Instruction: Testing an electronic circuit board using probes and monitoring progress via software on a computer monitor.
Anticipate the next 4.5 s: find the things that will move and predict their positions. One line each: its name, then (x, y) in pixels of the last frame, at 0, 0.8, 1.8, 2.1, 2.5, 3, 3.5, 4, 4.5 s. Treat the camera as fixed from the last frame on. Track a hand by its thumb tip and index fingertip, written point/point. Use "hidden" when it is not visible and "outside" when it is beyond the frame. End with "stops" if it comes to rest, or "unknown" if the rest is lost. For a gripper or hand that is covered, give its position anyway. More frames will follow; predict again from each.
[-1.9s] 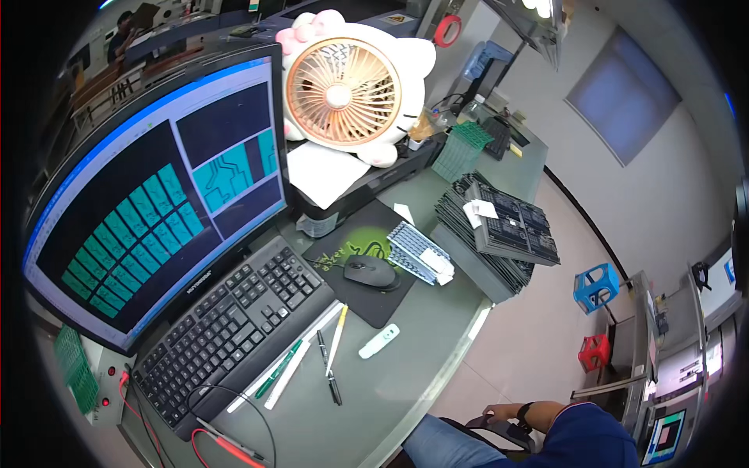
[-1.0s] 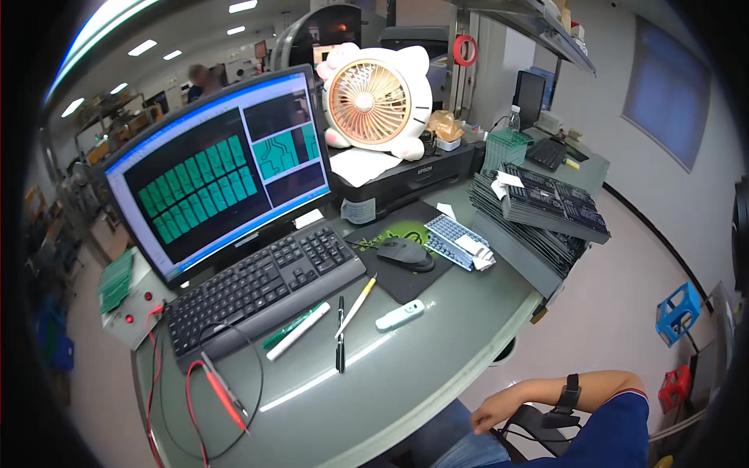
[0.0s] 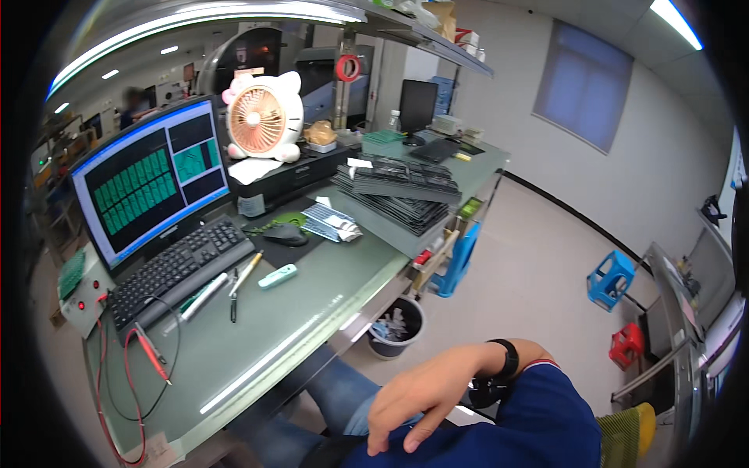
red test probe: (152, 355) (152, 355) (152, 355) (152, 355) (152, 355) (152, 355) (152, 355) (158, 360) (123, 354)
grey test probe: (152, 344) (152, 344) (152, 344) (152, 344) (152, 344) (152, 344) (152, 344) (158, 348) (126, 344)
right hand: (413, 450)/(382, 451) (371, 451)/(347, 449) (331, 447)/(311, 447) (347, 457)/(318, 467) (425, 362)/(402, 370) (434, 336)/(422, 351) (266, 322)/(254, 322) (318, 222)/(335, 210) (332, 236)/(342, 215)

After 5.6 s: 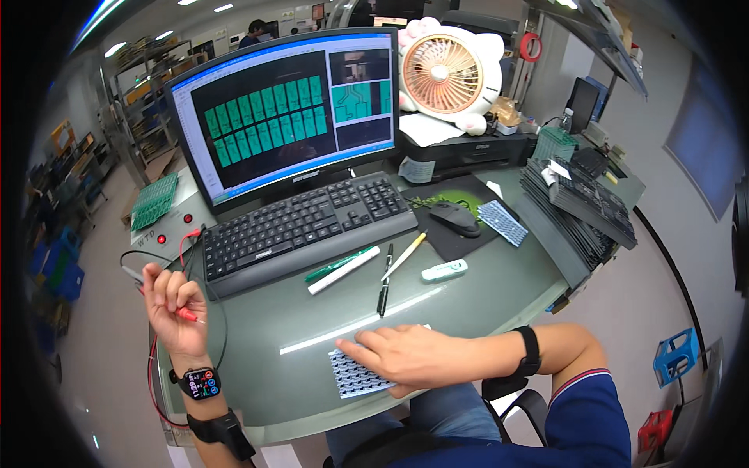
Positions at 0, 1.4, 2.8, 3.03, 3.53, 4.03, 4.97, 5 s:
red test probe: (178, 310) (274, 347) (229, 306) (245, 310) (332, 321) (322, 331) (332, 332) (332, 332)
grey test probe: (143, 280) (265, 321) (210, 297) (219, 302) (309, 298) (305, 311) (314, 308) (313, 308)
white craft knife with yellow tip: (404, 256) (441, 194) (421, 270) (454, 224) (459, 229) (503, 235) (459, 234) (458, 235)
stack of blue-white circuit boards with paper slips: (372, 365) (367, 336) stops
left hand: (145, 271)/(148, 266) (295, 338)/(313, 367) (212, 285)/(232, 274) (245, 291)/(256, 280) (355, 319)/(347, 315) (343, 329)/(332, 319) (354, 326)/(348, 323) (354, 326)/(348, 323)
right hand: (393, 379)/(347, 331) (402, 229)/(391, 237) (396, 253)/(408, 245) (436, 204)/(441, 194) (442, 224)/(446, 203) (495, 226)/(505, 213) (443, 229)/(448, 206) (443, 229)/(448, 206)

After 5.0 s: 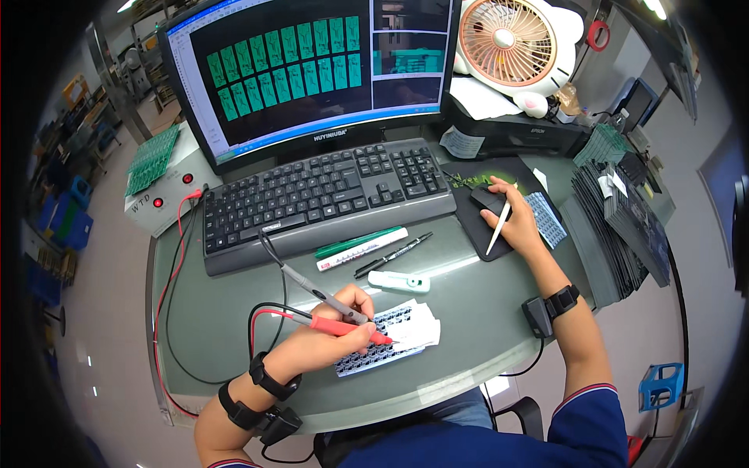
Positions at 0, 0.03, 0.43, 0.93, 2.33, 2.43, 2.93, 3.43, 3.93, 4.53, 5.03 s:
red test probe: (348, 331) (347, 331) (352, 325) (356, 323) (361, 323) stops
grey test probe: (329, 300) (329, 299) (336, 296) (338, 288) (347, 290) stops

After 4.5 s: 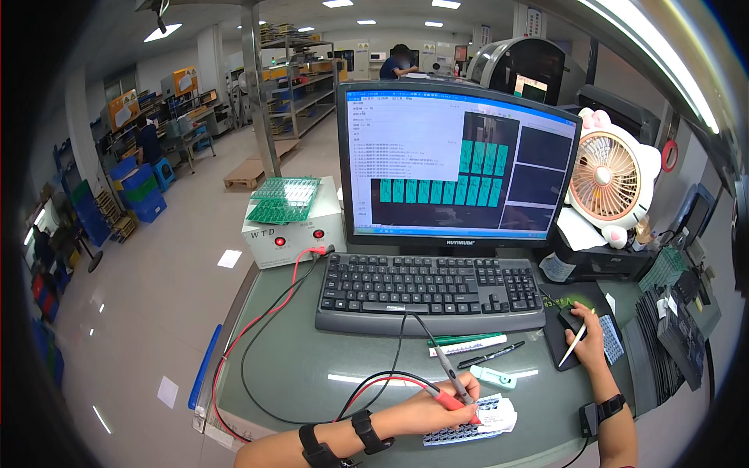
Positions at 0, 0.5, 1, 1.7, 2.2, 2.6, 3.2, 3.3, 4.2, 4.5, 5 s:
grey test probe: (453, 377) (453, 377) (452, 376) (452, 375) (453, 376) (450, 376) (439, 365) (441, 370) (441, 380) stops
white craft knife with yellow tip: (575, 342) (575, 344) (577, 344) (577, 344) (578, 344) (575, 347) (576, 339) (578, 338) (602, 346) (569, 321) (532, 302)

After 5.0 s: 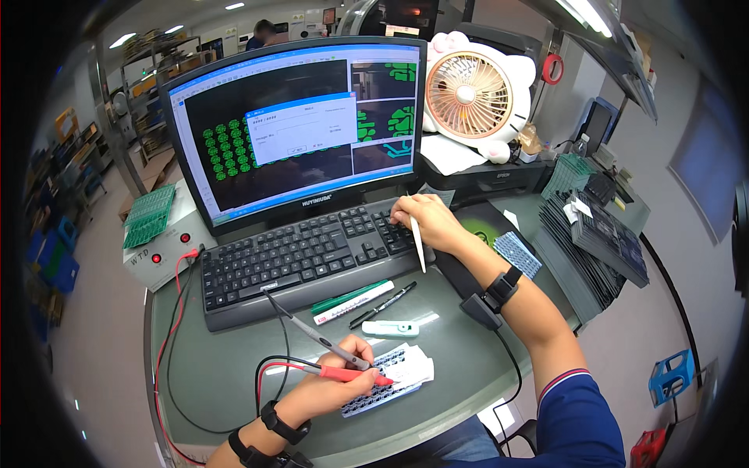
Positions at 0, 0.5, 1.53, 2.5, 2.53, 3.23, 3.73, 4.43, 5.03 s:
red test probe: (353, 377) (355, 377) (343, 360) (281, 319) (281, 320) (272, 320) (242, 309) (330, 357) (340, 369)
grey test probe: (334, 347) (336, 348) (321, 331) (257, 296) (255, 296) (249, 299) (218, 296) (330, 331) (435, 330)
white craft knife with yellow tip: (417, 240) (420, 229) (440, 256) (384, 397) (385, 396) (373, 404) (415, 388) (456, 357) (459, 351)
stack of blue-white circuit boards with paper slips: (387, 381) (387, 381) (387, 381) (364, 384) (363, 384) (358, 391) (402, 372) stops
single blue-white circuit board: hidden hidden hidden hidden hidden hidden (351, 387) (361, 394) (363, 402)
left hand: (376, 374)/(367, 367) (378, 374)/(370, 367) (367, 349)/(362, 349) (282, 301)/(293, 305) (281, 301)/(292, 304) (271, 299)/(284, 305) (235, 282)/(256, 290) (370, 349)/(365, 364) (374, 371)/(360, 359)
right hand: (398, 220)/(399, 219) (408, 207)/(411, 207) (419, 238)/(420, 235) (377, 402)/(356, 374) (381, 402)/(359, 373) (362, 412)/(332, 384) (389, 407)/(388, 380) (406, 350)/(396, 331) (408, 351)/(425, 343)

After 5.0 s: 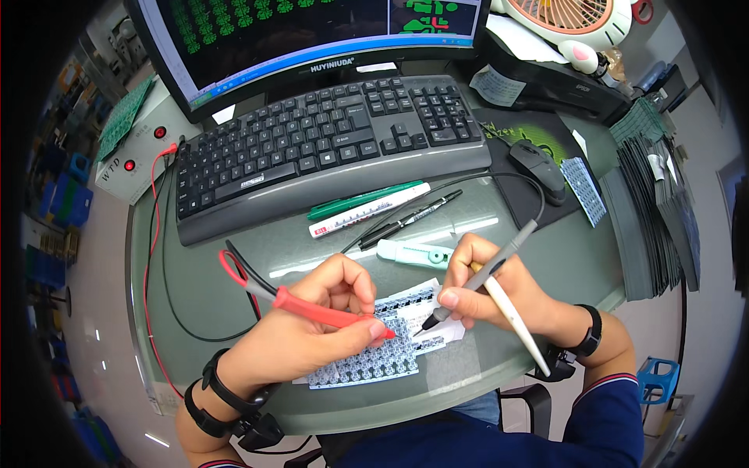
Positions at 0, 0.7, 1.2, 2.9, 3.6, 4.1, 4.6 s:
red test probe: (334, 317) (341, 316) (338, 313) (337, 314) (338, 314) (349, 329) (310, 379)
grey test probe: (483, 274) (482, 277) (483, 278) (485, 279) (486, 279) (413, 292) (312, 353)
white craft knife with yellow tip: (510, 314) (501, 320) (502, 321) (502, 324) (501, 325) (481, 342) (503, 347)
single blue-white circuit board: (363, 353) (363, 353) (363, 353) (363, 353) (363, 353) (363, 353) (376, 345)
left hand: (384, 328)/(366, 303) (388, 325)/(364, 303) (387, 325)/(361, 300) (386, 321)/(361, 301) (387, 324)/(359, 302) (393, 357)/(401, 311) (348, 384)/(378, 399)
right hand: (438, 299)/(464, 289) (434, 305)/(459, 289) (432, 307)/(460, 291) (434, 305)/(459, 291) (433, 306)/(458, 292) (411, 329)/(407, 282) (443, 352)/(434, 341)

